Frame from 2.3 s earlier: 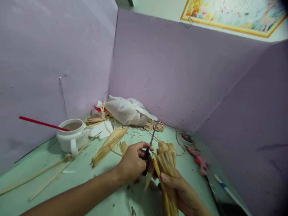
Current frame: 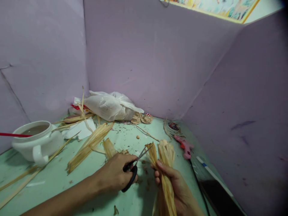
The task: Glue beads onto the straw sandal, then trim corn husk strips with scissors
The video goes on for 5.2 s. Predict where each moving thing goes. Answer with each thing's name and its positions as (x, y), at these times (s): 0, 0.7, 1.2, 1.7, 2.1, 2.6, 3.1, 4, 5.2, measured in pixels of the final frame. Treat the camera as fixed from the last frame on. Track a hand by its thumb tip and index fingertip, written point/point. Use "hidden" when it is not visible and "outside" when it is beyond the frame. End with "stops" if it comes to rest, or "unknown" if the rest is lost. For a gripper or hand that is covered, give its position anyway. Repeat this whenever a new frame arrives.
black-handled scissors: (132, 166) (132, 164) (132, 162) (133, 164) (132, 160) (133, 161) (131, 163) (132, 164) (104, 134)
bundle of corn husks: (166, 179) (170, 176) (171, 175) (169, 177) (171, 167) (167, 176) (168, 177) (169, 179) (172, 180)
brown-tipped corn husk strip: (153, 156) (157, 152) (159, 151) (157, 151) (158, 150) (153, 155) (152, 157) (150, 162) hidden
broad tapered corn husk strip: (109, 149) (109, 149) (109, 149) (109, 149) (109, 149) (109, 149) (109, 149) (109, 149) (111, 157)
left hand: (134, 176)/(133, 176) (131, 173)/(135, 178) (133, 173)/(134, 174) (138, 176)/(140, 179) (130, 172)/(136, 169) (128, 169)/(131, 172) (130, 173)/(136, 175) (130, 177)/(135, 179) (108, 137)/(105, 137)
right hand: (155, 160)/(155, 165) (159, 158)/(157, 163) (163, 158)/(160, 164) (162, 159)/(160, 164) (164, 158)/(160, 164) (157, 162)/(157, 169) unknown

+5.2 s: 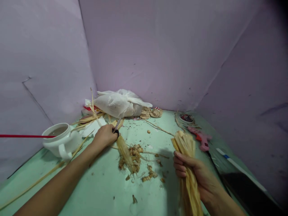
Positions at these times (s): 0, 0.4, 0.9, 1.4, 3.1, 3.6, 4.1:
black-handled scissors: (116, 131) (118, 123) (125, 122) (145, 141) outside (128, 155) (111, 124)
bundle of corn husks: (189, 172) (188, 173) (189, 176) (189, 174) (218, 156) (230, 158) (216, 158)
broad tapered corn husk strip: (125, 151) (121, 149) (143, 158) (171, 150) hidden hidden hidden
left hand: (119, 133)/(117, 134) (119, 124)/(120, 122) (136, 127)/(127, 116) (155, 151)/(149, 140) outside unknown
right hand: (173, 154)/(180, 158) (172, 154)/(178, 160) (179, 157)/(174, 154) (177, 154)/(175, 156) (209, 143)/(215, 144) (217, 144)/(221, 145) (206, 146)/(210, 144)

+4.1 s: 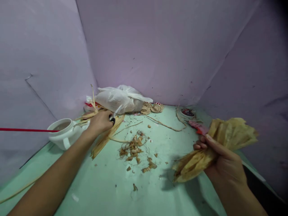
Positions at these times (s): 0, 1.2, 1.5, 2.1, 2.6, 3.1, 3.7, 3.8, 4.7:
black-handled scissors: (112, 119) (136, 136) (144, 133) (114, 132) (139, 138) (126, 127) (165, 165) (171, 172) (154, 153)
bundle of corn husks: (215, 149) (178, 164) (178, 166) (179, 162) (176, 166) (180, 164) (177, 169) (180, 167) (192, 159)
thin corn husk strip: hidden hidden hidden hidden hidden hidden (154, 142) (161, 146) (173, 142)
left hand: (113, 122)/(114, 119) (138, 138)/(141, 132) (134, 138)/(145, 136) (107, 135)/(113, 133) (124, 140)/(139, 137) (122, 130)/(126, 125) (159, 179)/(168, 166) (158, 187)/(169, 175) (158, 165)/(155, 167)
right hand: (205, 138)/(209, 136) (166, 149)/(165, 151) (167, 150)/(163, 151) (169, 147)/(171, 149) (166, 151)/(165, 151) (167, 150)/(169, 150) (166, 149)/(161, 150) (167, 149)/(163, 152) (178, 142)/(181, 144)

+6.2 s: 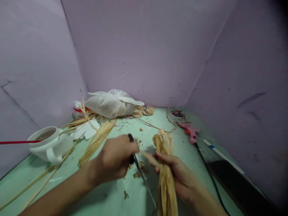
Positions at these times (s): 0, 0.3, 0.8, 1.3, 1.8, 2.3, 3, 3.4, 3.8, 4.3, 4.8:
black-handled scissors: (135, 157) (154, 180) (153, 182) (142, 157) (144, 158) (141, 155) (139, 158) (101, 125) (105, 131) (100, 120) (115, 127)
bundle of corn husks: (166, 171) (162, 170) (162, 169) (183, 161) (176, 163) (176, 164) (176, 164) (178, 162) (176, 160) (175, 160) (171, 165)
thin pale corn husk strip: (151, 159) (140, 161) (143, 158) (179, 155) (171, 157) (172, 157) (169, 158) (173, 149) (182, 168) (181, 167) (180, 172)
long folded corn husk strip: hidden hidden hidden hidden hidden hidden hidden hidden hidden (105, 131) (120, 142)
left hand: (131, 154)/(138, 154) (157, 191)/(156, 197) (154, 195)/(158, 200) (149, 167)/(147, 162) (145, 171)/(152, 159) (145, 164)/(147, 154) (142, 169)/(148, 162) (101, 126)/(100, 125) (103, 136)/(105, 133) (106, 125)/(107, 117) (120, 131)/(120, 124)
right hand: (155, 153)/(153, 154) (150, 161)/(145, 161) (151, 163)/(146, 164) (173, 145)/(173, 143) (168, 152)/(167, 149) (168, 151)/(166, 148) (167, 152)/(165, 149) (174, 147)/(165, 141) (171, 150)/(174, 152) (169, 149)/(171, 153) (163, 153)/(164, 154)

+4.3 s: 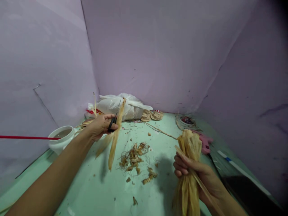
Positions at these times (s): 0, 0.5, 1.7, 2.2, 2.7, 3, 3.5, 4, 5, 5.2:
black-handled scissors: (113, 122) (126, 130) (154, 164) (139, 143) (121, 126) (151, 154) (142, 145) (152, 164) (119, 129) (123, 137)
bundle of corn husks: (189, 170) (185, 175) (189, 169) (191, 167) (194, 170) (180, 179) (179, 176) (194, 173) (195, 172) (198, 170)
thin pale corn husk strip: (197, 178) (195, 183) (199, 193) (201, 191) (202, 198) (196, 210) hidden hidden hidden hidden
long folded corn husk strip: (117, 133) (131, 145) (153, 181) (137, 161) (115, 149) (115, 149) (115, 149) (115, 149) (115, 149) (113, 152)
translucent pale corn husk strip: hidden hidden hidden (164, 151) (188, 187) (178, 198) (184, 189) (197, 187) (201, 188) (203, 187)
left hand: (119, 128)/(119, 120) (132, 134)/(131, 127) (154, 181)/(159, 166) (145, 152)/(143, 143) (128, 133)/(126, 125) (161, 160)/(155, 152) (151, 148)/(144, 142) (154, 176)/(162, 169) (122, 135)/(121, 132) (122, 141)/(122, 138)
right hand: (183, 157)/(185, 161) (176, 161)/(177, 162) (179, 152)/(182, 154) (182, 150)/(185, 151) (184, 151)/(183, 152) (168, 169)/(160, 158) (167, 164)/(163, 160) (177, 156)/(179, 157) (192, 152)/(193, 158) (193, 151)/(194, 157)

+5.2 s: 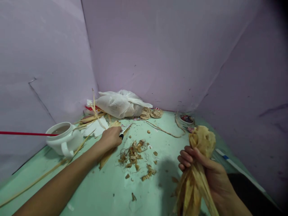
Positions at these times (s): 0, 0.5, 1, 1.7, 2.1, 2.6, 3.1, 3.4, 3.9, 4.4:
black-handled scissors: (122, 134) (136, 139) (145, 147) (147, 155) (146, 155) (146, 156) (132, 133) (112, 127) (111, 118) (114, 123)
bundle of corn husks: (197, 168) (206, 169) (200, 167) (193, 164) (193, 164) (191, 165) (194, 169) (199, 170) (191, 170) (188, 168)
long folded corn husk strip: (112, 149) (133, 164) (147, 158) (167, 150) (167, 150) (164, 151) (171, 148) hidden hidden hidden
left hand: (121, 138)/(121, 136) (140, 144)/(141, 139) (155, 149)/(153, 148) (147, 167)/(150, 166) (144, 165)/(152, 162) (145, 168)/(154, 160) (133, 139)/(135, 134) (110, 130)/(111, 128) (110, 123)/(112, 119) (110, 127)/(113, 122)
right hand: (194, 149)/(194, 156) (171, 165)/(173, 160) unknown

